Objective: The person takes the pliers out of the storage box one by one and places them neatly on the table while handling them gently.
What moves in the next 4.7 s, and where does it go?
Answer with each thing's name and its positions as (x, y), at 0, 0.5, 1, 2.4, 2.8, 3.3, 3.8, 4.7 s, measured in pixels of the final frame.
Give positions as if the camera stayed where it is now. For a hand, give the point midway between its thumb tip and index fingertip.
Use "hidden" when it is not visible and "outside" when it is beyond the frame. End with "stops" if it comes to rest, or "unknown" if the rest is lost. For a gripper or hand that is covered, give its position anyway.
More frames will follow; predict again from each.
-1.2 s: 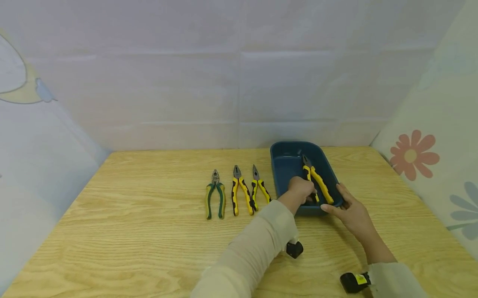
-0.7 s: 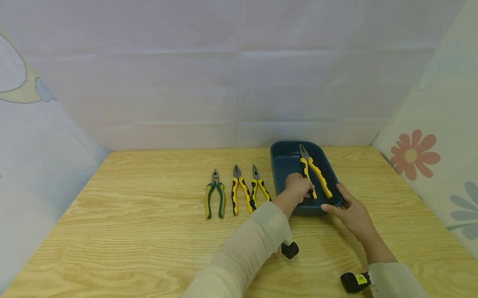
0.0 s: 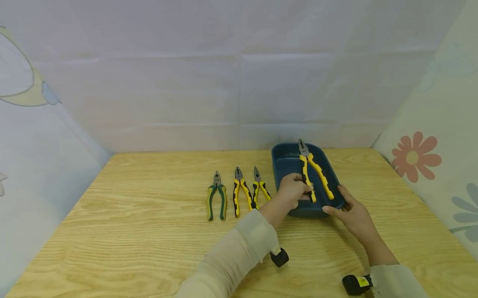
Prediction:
large yellow and black pliers: (309, 166) (307, 167) (300, 171) (261, 184) (252, 189) (240, 191) (231, 191) (215, 195)
left hand: (315, 182) (313, 186) (304, 190) (259, 202) (251, 206) (240, 208) (230, 208) (214, 211)

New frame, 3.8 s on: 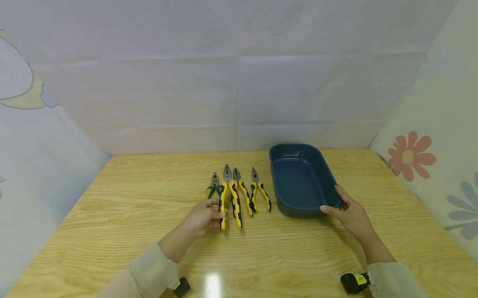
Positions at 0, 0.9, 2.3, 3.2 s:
large yellow and black pliers: (229, 192) (213, 196) (190, 198) hidden
left hand: (228, 209) (213, 212) (189, 214) unknown

